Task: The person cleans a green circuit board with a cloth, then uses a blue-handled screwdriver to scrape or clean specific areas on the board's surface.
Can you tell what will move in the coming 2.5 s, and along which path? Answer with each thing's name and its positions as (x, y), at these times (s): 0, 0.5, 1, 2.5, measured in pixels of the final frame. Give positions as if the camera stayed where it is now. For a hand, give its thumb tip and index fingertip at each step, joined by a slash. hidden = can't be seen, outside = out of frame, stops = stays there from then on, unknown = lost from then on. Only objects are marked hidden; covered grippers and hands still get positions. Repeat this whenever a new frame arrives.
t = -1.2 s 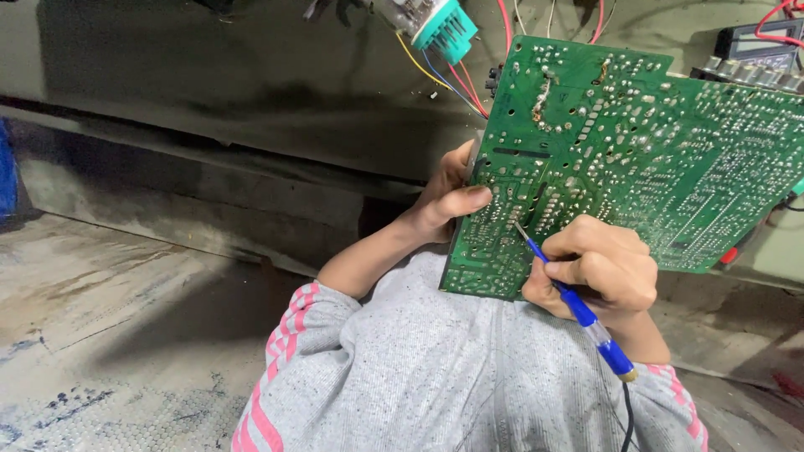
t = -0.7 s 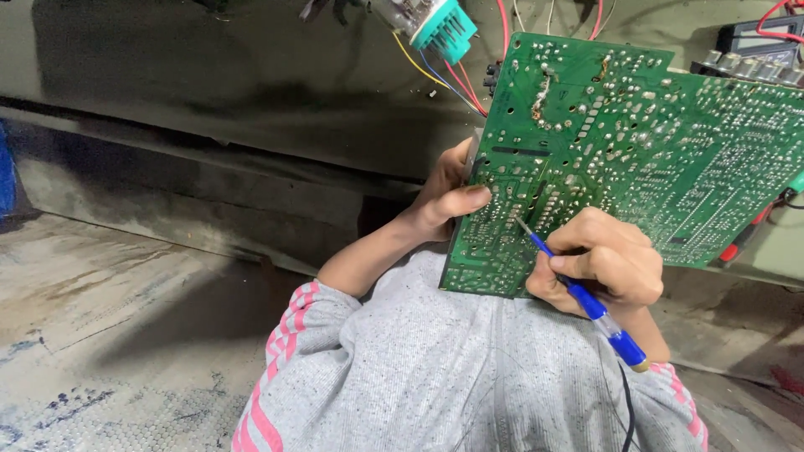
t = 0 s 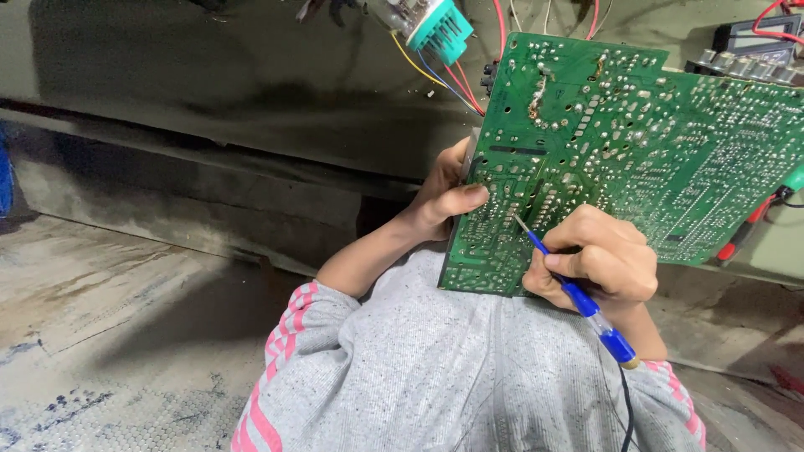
blue-handled screwdriver: (580, 296) (578, 295) (571, 298) (549, 305)
right hand: (535, 245)/(560, 267) (534, 243)/(559, 267) (518, 253)/(542, 263) (513, 261)/(535, 273)

